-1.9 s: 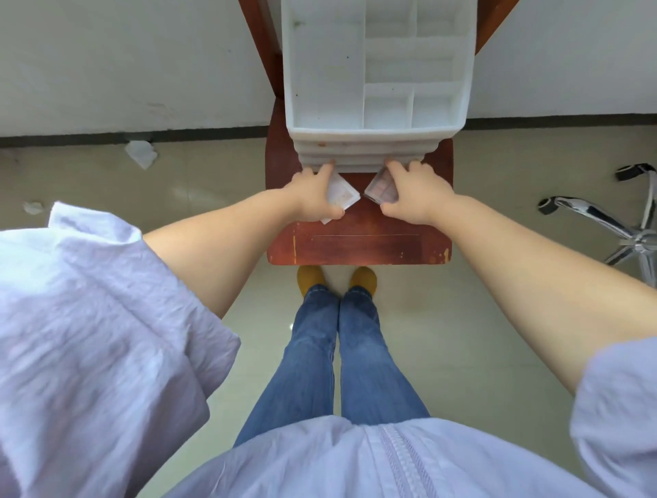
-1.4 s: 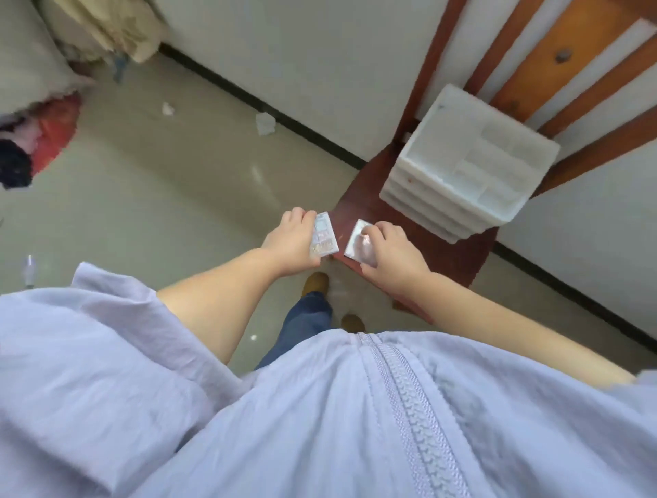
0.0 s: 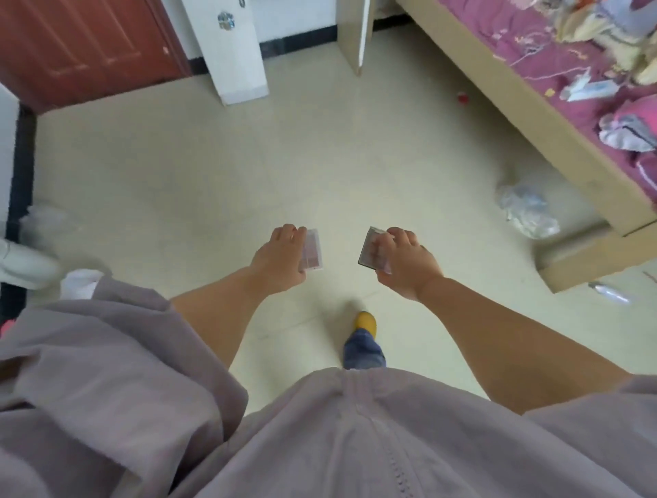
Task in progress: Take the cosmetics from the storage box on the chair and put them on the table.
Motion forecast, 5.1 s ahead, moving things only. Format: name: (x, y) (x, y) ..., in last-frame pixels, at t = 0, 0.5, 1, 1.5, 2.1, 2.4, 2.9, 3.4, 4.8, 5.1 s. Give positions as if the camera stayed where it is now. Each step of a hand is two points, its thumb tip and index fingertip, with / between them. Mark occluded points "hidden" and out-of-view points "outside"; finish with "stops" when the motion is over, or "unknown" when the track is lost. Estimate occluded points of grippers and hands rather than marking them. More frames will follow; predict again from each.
clear pastel eyeshadow palette: (309, 249) (291, 117) (223, 21) outside outside outside outside outside hidden hidden
dark nine-pan eyeshadow palette: (375, 249) (342, 102) (265, 4) outside outside outside outside outside hidden hidden
left hand: (299, 268)/(300, 231) (286, 138)/(278, 111) (225, 42)/(215, 20) outside outside outside outside outside (243, 44)/(264, 48) (285, 77)/(306, 84)
right hand: (379, 266)/(379, 237) (352, 119)/(346, 99) (275, 22)/(270, 6) outside outside outside outside outside (222, 60)/(237, 72) (259, 93)/(270, 108)

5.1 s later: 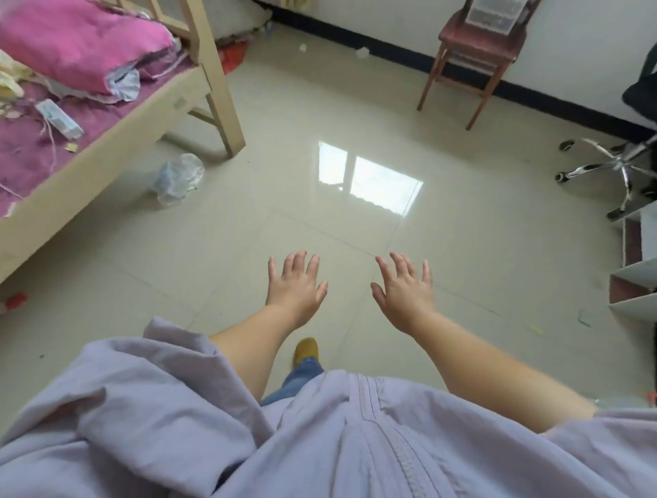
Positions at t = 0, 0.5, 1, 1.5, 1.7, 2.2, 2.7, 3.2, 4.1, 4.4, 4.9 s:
tan four-pan palette: hidden hidden hidden hidden hidden hidden hidden hidden (484, 11) (477, 31) (485, 15)
silver mirrored square compact: hidden hidden hidden hidden hidden hidden hidden hidden (495, 23) (487, 38) (497, 23)
left hand: (323, 279)/(313, 251) (369, 162)/(368, 144) (432, 71)/(427, 60) outside outside outside outside outside (479, 12)/(484, 14) (470, 37)/(480, 28) (482, 18)/(486, 17)
right hand: (375, 280)/(380, 254) (410, 170)/(418, 155) (467, 76)/(471, 69) (492, 12)/(498, 8) (505, 8)/(510, 5) outside (497, 5)/(498, 10) (488, 24)/(486, 26) (497, 24)/(493, 25) (497, 42)/(493, 38) (496, 23)/(496, 23)

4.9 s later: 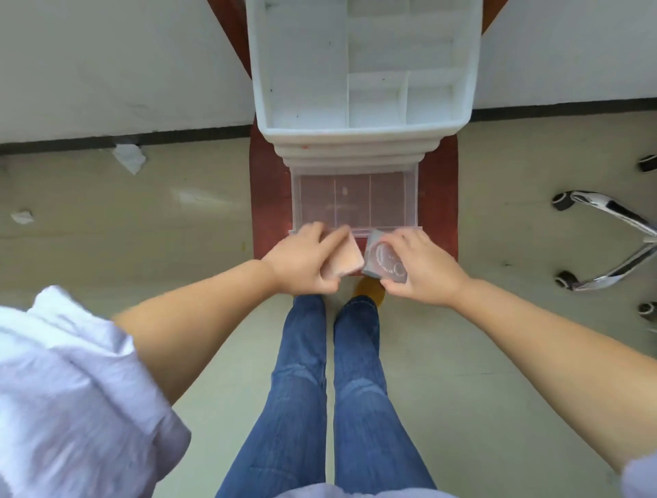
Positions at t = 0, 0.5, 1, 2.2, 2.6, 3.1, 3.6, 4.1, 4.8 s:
tan four-pan palette: (343, 256) (330, 247) (330, 204) (273, 443) outside outside outside outside outside
silver mirrored square compact: (385, 258) (376, 255) (386, 193) (310, 346) outside outside outside outside outside
clear plastic drawer: (354, 199) (348, 197) (348, 171) (354, 254) hidden hidden hidden hidden hidden
left hand: (337, 279)/(346, 224) (328, 266)/(319, 227) (328, 221)/(321, 161) (307, 448)/(230, 424) outside outside outside outside outside
right hand: (383, 281)/(380, 238) (375, 270)/(376, 223) (385, 210)/(394, 161) (342, 348)/(299, 319) outside outside outside outside outside

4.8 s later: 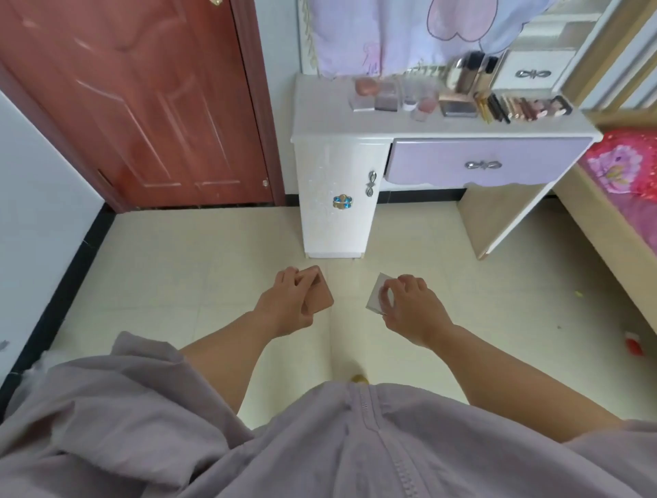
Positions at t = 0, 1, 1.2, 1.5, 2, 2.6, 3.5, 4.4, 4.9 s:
tan four-pan palette: (314, 291) (333, 128) (341, 128) (341, 125) (334, 123) (349, 81) (317, 92) (310, 89) (309, 86)
silver mirrored square compact: (383, 295) (370, 122) (371, 121) (368, 114) stops
left hand: (310, 312)/(314, 266) (331, 130)/(335, 109) (341, 129)/(345, 109) (343, 120)/(331, 105) (322, 105)/(329, 111) (338, 62)/(360, 71) (305, 78)/(311, 80) (299, 82)/(296, 77) (351, 101)/(356, 107)
right hand: (387, 308)/(389, 285) (373, 127)/(372, 118) (372, 122)/(372, 122) (362, 116)/(363, 114) (340, 121)/(329, 106) (351, 72)/(345, 56) (325, 67)/(322, 65) (335, 71)/(335, 74) (362, 106)/(358, 102)

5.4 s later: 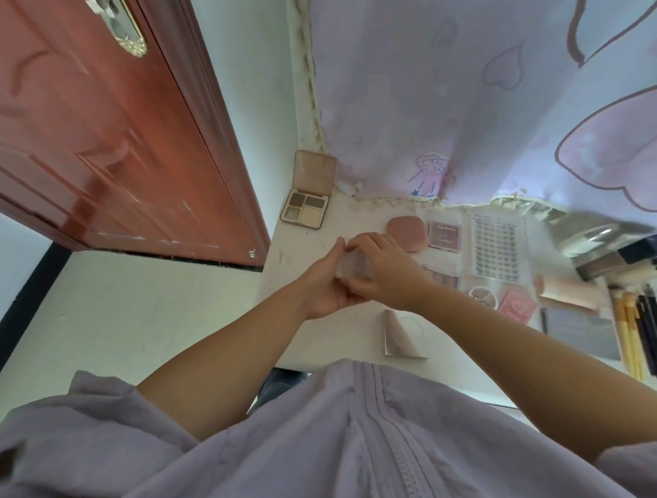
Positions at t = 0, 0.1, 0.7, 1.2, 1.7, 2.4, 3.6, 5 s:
clear pastel eyeshadow palette: (354, 266) (354, 258) (334, 248) (352, 216) (350, 207) stops
rounded pink powder compact: (408, 233) (408, 233) (408, 233) (408, 233) (408, 233) (399, 232) (323, 250) (287, 248)
left hand: (341, 239)/(372, 257) (338, 234)/(375, 250) (318, 221)/(354, 247) (337, 219)/(340, 216) (339, 212)/(340, 208) (386, 234)/(394, 229) (311, 224)/(346, 245) (367, 311)/(377, 302)
right hand: (343, 276)/(346, 245) (342, 268)/(345, 240) (363, 210)/(355, 216) (379, 196)/(373, 199) (373, 190)/(370, 195) (405, 246)/(399, 218) (335, 218)/(326, 212) (401, 343)/(400, 318)

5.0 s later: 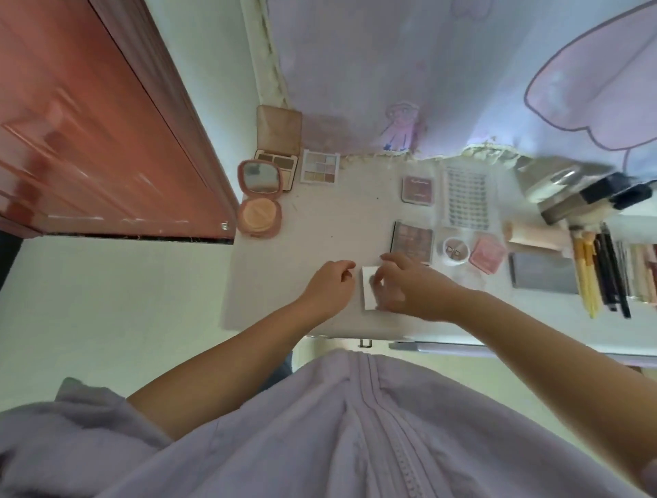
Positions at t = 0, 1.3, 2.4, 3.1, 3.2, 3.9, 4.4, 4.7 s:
silver mirrored square compact: (380, 289) (383, 265) (277, 256) (254, 274) (253, 274) (257, 271) stops
small square mauve compact: (417, 190) (417, 190) (417, 190) (417, 190) (417, 190) (414, 193) (408, 185) (398, 180)
left hand: (346, 270)/(355, 261) (367, 228)/(408, 259) (289, 256)/(275, 235) (231, 271)/(240, 269) (231, 266)/(236, 257) (397, 178)/(400, 171) (400, 165)/(427, 180) (384, 163)/(421, 170)
right hand: (380, 298)/(378, 275) (368, 250)/(375, 232) (296, 218)/(291, 226) (271, 241)/(278, 254) (271, 243)/(275, 250) (419, 197)/(419, 178) (413, 191)/(412, 171) (405, 190)/(401, 171)

